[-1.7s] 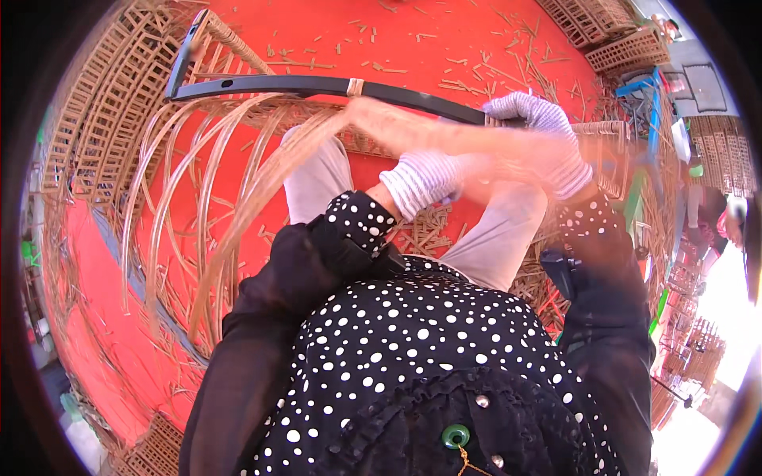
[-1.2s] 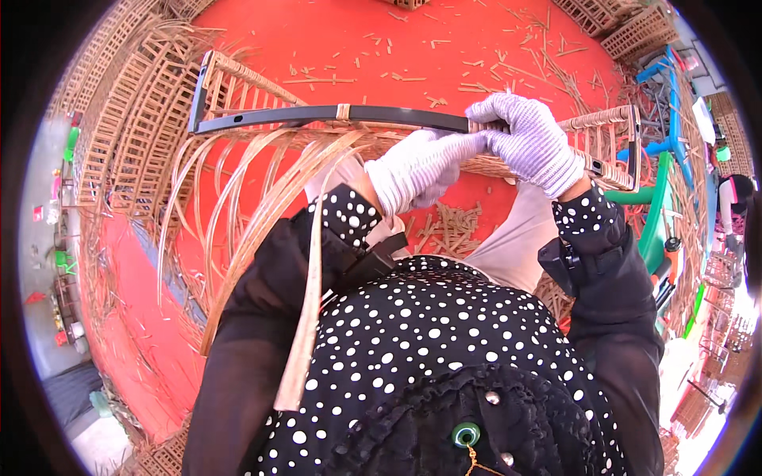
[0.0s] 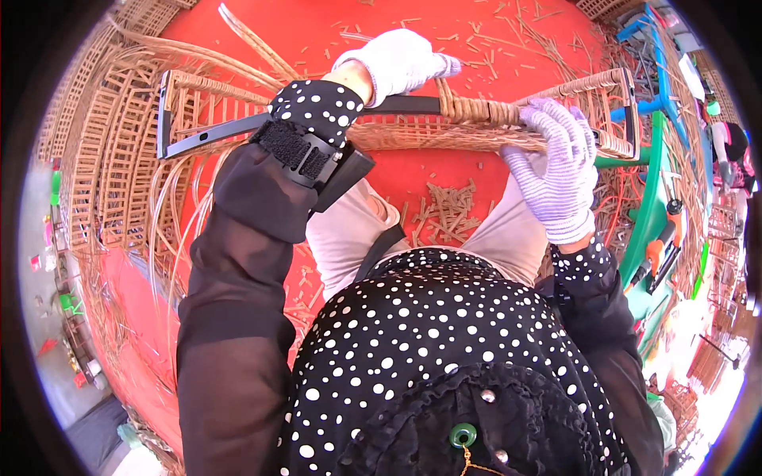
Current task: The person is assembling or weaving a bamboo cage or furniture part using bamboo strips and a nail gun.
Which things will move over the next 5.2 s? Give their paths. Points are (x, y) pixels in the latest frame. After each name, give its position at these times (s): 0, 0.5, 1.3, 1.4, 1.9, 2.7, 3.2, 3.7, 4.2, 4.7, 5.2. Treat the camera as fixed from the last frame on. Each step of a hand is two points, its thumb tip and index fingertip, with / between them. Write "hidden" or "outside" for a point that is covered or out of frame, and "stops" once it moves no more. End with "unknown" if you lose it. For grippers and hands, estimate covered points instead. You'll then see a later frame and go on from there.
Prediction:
woven basket frame with dark metal rim: (417, 131) (410, 133) (406, 137) (405, 138) (413, 137) (402, 137) (398, 124) (391, 121) (404, 141) (399, 138) (362, 140)
tan bamboo strip: (444, 93) (444, 95) (444, 93) (443, 93) (445, 95) (439, 98) (435, 149) (439, 101) (438, 75) (437, 71) (372, 77)
left hand: (459, 73)/(414, 80) (455, 69)/(426, 76) (456, 60)/(420, 57) (453, 61)/(418, 55) (462, 60)/(425, 63) (462, 66)/(425, 69) (440, 206)/(401, 212) (490, 202)/(475, 195) (458, 46)/(435, 46) (449, 48)/(420, 35) (453, 151)/(430, 113)
right hand: (514, 148)/(529, 114) (475, 129)/(473, 102) (469, 130)/(467, 104) (465, 131)/(464, 103) (462, 133)/(458, 102) (452, 143)/(463, 95) (448, 111)/(461, 91) (444, 116)/(465, 89) (444, 134)/(463, 94) (434, 118)/(438, 95) (443, 121)/(441, 100)

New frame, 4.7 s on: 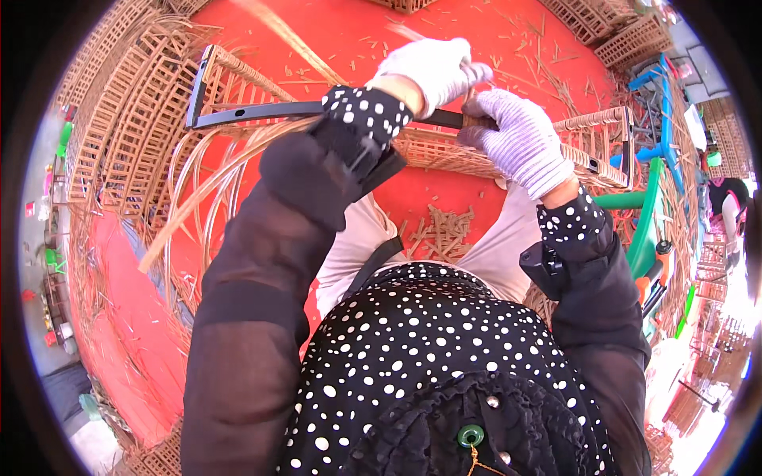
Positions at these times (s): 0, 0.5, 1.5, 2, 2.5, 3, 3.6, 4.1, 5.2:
woven basket frame with dark metal rim: (426, 145) (392, 141) (443, 147) (389, 138) (429, 155) (423, 149) (416, 142) (447, 131) (592, 178)
tan bamboo strip: (469, 93) (414, 86) (446, 115) (461, 130) (453, 131) (426, 112) (442, 90) (451, 61) (565, 67)
left hand: (484, 74)/(460, 59) (474, 164)/(457, 129) (466, 90)/(452, 67) (463, 153)/(458, 133) (434, 123)/(432, 151) (440, 121)/(440, 115) (446, 127)/(440, 117) (461, 88)/(453, 89) (563, 90)/(554, 92)
right hand: (461, 133)/(468, 114) (468, 137)/(469, 118) (454, 141)/(462, 128) (459, 138)/(460, 122) (439, 141)/(462, 127) (440, 147)/(462, 125) (437, 141)/(465, 123) (554, 156)/(574, 139) (535, 313)/(544, 308)

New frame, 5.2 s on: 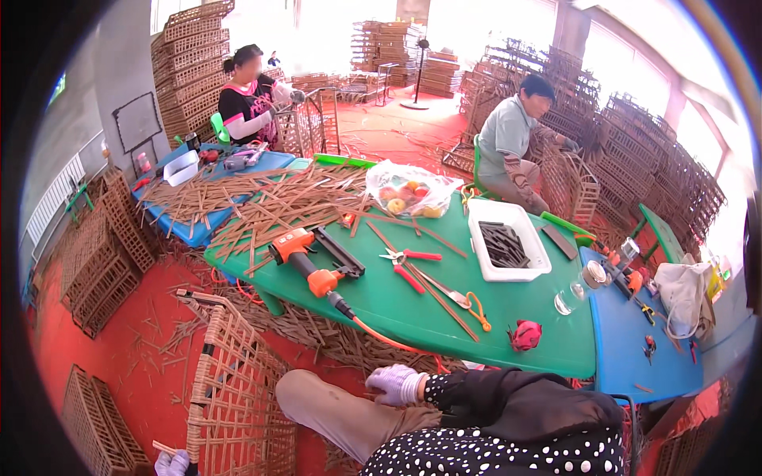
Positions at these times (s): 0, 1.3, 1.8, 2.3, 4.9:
woven basket frame with dark metal rim: (236, 399) (233, 433) (241, 430) (243, 439) hidden
tan bamboo strip: (164, 449) (181, 442) (192, 447) (191, 460) hidden
left hand: (182, 451)/(187, 453) (203, 452)/(205, 458) (211, 450)/(214, 454) (209, 463)/(213, 471) unknown

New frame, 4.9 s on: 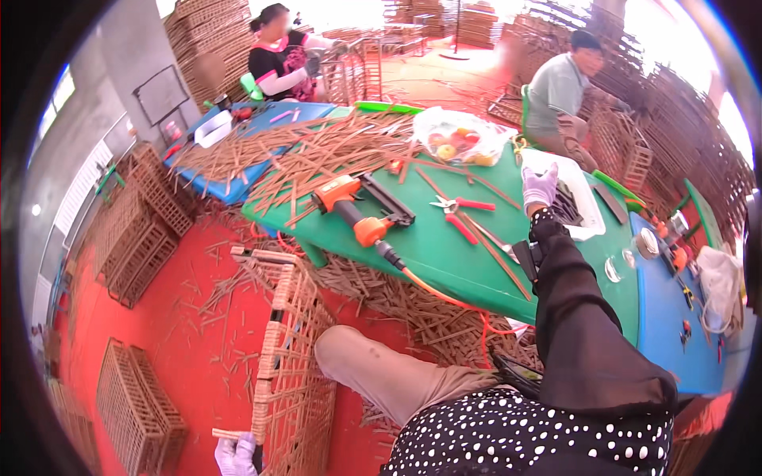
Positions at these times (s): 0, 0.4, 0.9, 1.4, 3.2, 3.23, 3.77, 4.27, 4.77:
woven basket frame with dark metal rim: hidden (295, 369) hidden hidden (288, 407) (289, 409) (292, 451) (289, 447) (296, 445)
orange nail gun: (360, 209) (360, 209) (360, 209) (360, 209) (332, 172) (322, 181) (307, 388) (302, 404) (274, 422)
tan bamboo strip: hidden (221, 438) hidden hidden (244, 441) (244, 442) (251, 417) (248, 413) (253, 411)
right hand: (516, 167)/(533, 156) (334, 179)/(350, 150) (340, 206)/(353, 171) (566, 158)/(590, 152) (333, 188)/(328, 178) (328, 197)/(322, 188) (350, 428)/(317, 402) (351, 435)/(299, 403) (316, 440)/(295, 414)

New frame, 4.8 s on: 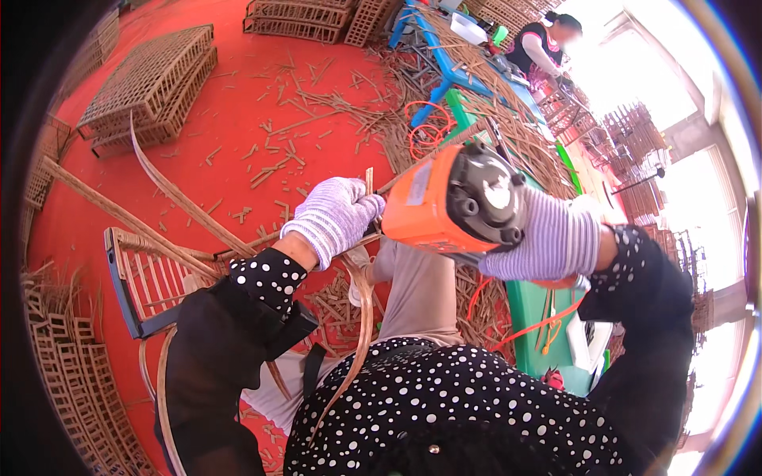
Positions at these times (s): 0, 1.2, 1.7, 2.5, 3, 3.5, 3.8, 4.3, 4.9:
woven basket frame with dark metal rim: (351, 244) (448, 192) (440, 197) (439, 203) (429, 217) (442, 203) (439, 199) (451, 208) (367, 235)
orange nail gun: (458, 208) (540, 224) stops
red-handled snips: (562, 264) (562, 264) (562, 264) (562, 264) (562, 264) (562, 264) (557, 263) (586, 227) (455, 190)
tan bamboo strip: (369, 181) hidden hidden hidden hidden hidden hidden hidden (341, 177)
left hand: (377, 202)/(365, 212) (326, 196)/(369, 166) (330, 198)/(365, 164) (330, 208)/(362, 170) (337, 208)/(369, 167) (338, 205)/(363, 166) (338, 205)/(354, 173) (345, 191)/(341, 185) (341, 176)/(341, 178)
right hand: (482, 256)/(473, 225) (619, 232)/(634, 232) (694, 411)/(694, 441) (686, 357)/(684, 332) (551, 293)/(555, 295) (537, 268)/(558, 253) (539, 272)/(554, 256) (563, 234)/(572, 226) (449, 202)/(435, 153)

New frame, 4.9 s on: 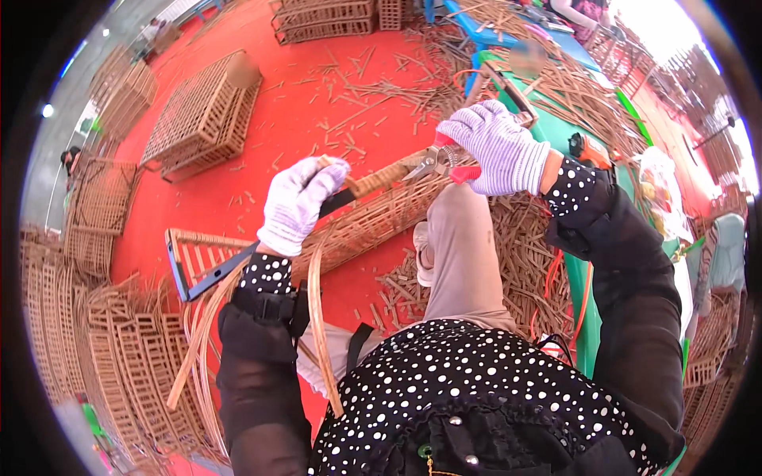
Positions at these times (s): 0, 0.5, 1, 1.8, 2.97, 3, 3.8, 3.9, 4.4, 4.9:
woven basket frame with dark metal rim: (363, 220) (351, 219) (352, 223) (370, 200) (362, 214) (357, 216) (332, 238) (334, 236) (320, 230) (329, 238)
red-handled snips: (443, 161) (400, 167) (400, 166) (639, 261) stops
tan bamboo strip: (338, 170) (348, 168) (340, 163) (315, 148) hidden hidden hidden hidden hidden hidden
long tan bamboo strip: (318, 321) (318, 321) (318, 321) (318, 321) (365, 91) (360, 94) hidden hidden hidden (296, 135)
left hand: (335, 170)/(342, 170) (343, 167)/(350, 165) (333, 155)/(344, 158) (317, 146)/(319, 139) (332, 184)/(332, 174) (335, 183)/(336, 171) (364, 199)/(329, 167) (358, 185)/(325, 158) (342, 191)/(304, 177) (379, 210)/(335, 183)
right hand: (473, 173)/(444, 123) (437, 174)/(404, 130) (426, 174)/(424, 145) (374, 270)/(354, 238) (352, 160)/(347, 184) (356, 154)/(352, 180) (327, 115)/(372, 147) (309, 87)/(335, 118) (305, 73)/(326, 102) (370, 108)/(395, 150)

